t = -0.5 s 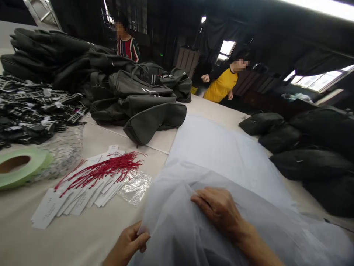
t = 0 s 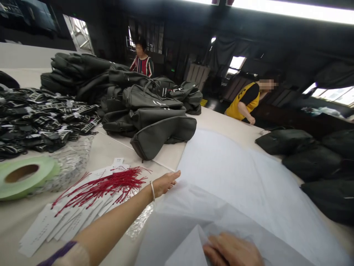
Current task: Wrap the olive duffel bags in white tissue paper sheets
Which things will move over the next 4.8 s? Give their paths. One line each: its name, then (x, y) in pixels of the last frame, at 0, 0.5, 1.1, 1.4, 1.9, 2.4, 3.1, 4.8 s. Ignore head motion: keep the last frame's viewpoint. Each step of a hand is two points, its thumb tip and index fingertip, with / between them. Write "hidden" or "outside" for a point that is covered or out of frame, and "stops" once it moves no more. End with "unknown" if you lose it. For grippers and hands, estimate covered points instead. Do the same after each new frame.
olive duffel bag in translucent white wrap: (227, 236) (235, 250) outside outside outside outside outside hidden
left hand: (180, 170)/(179, 176) (169, 174)/(165, 168) outside outside outside outside outside unknown

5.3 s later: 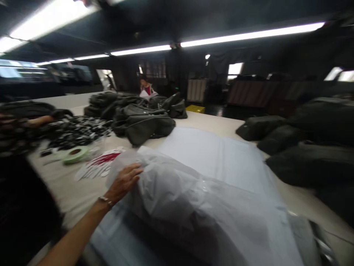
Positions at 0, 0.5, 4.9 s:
olive duffel bag in translucent white wrap: (196, 214) (109, 179) hidden

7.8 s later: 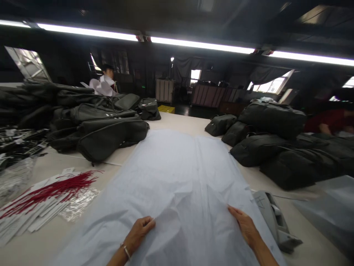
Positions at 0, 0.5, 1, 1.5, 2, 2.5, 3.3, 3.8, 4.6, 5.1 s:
white tissue wrapping sheet: (174, 203) (178, 203) (179, 202) (151, 211) (148, 218) (144, 223) (144, 201) (167, 179) (178, 168) (175, 167)
left hand: (157, 222)/(150, 231) (144, 213)/(137, 219) (143, 213)/(137, 222) (142, 217)/(141, 221) (145, 221)/(143, 225) outside/(161, 260) (95, 175)/(102, 164) unknown
right hand: (228, 207)/(222, 209) (204, 241)/(204, 243) unknown

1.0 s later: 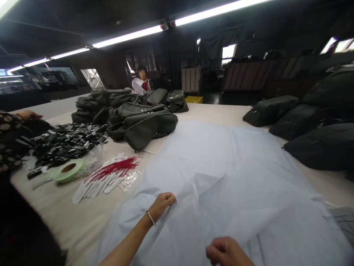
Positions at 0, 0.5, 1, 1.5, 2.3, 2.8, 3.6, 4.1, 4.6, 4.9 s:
white tissue wrapping sheet: (213, 196) (184, 199) (182, 203) (178, 207) (178, 190) (198, 171) (209, 160) (206, 159) (206, 159) (208, 161)
left hand: (176, 198)/(172, 204) (177, 201)/(176, 205) (179, 206)/(178, 208) (195, 261)/(197, 245) (136, 161)/(141, 152) unknown

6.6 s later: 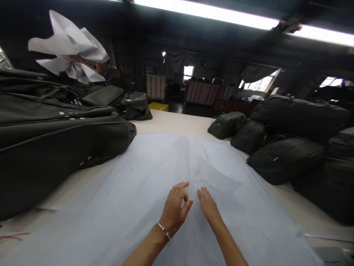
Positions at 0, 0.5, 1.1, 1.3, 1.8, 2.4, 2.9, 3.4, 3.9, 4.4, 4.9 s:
white tissue wrapping sheet: (177, 203) (180, 205) (182, 203) (183, 198) (182, 196) (184, 194) (184, 197) (185, 197) (185, 195) (184, 197) (186, 198)
left hand: (189, 200)/(188, 203) (188, 227)/(192, 219) (197, 243)/(195, 230) (198, 195)/(201, 186) (195, 191)/(191, 176) (194, 184)/(190, 171) (199, 187)/(200, 186) (202, 185)/(200, 176) (204, 188)/(198, 175) (206, 192)/(202, 178) (203, 187)/(202, 176)
right hand: (198, 190)/(201, 187) (191, 228)/(193, 212) (192, 212)/(193, 196) (193, 211)/(196, 195) (194, 211)/(199, 194) (194, 212)/(198, 194) (191, 214)/(193, 197) (194, 212)/(197, 197) (190, 216)/(199, 199) (191, 213)/(197, 198) outside

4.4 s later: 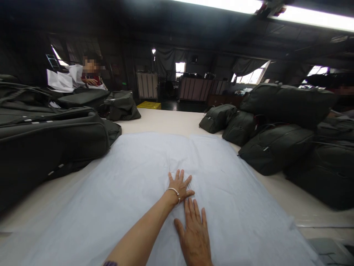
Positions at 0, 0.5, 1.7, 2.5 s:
right hand: (177, 218)/(186, 199) outside unknown

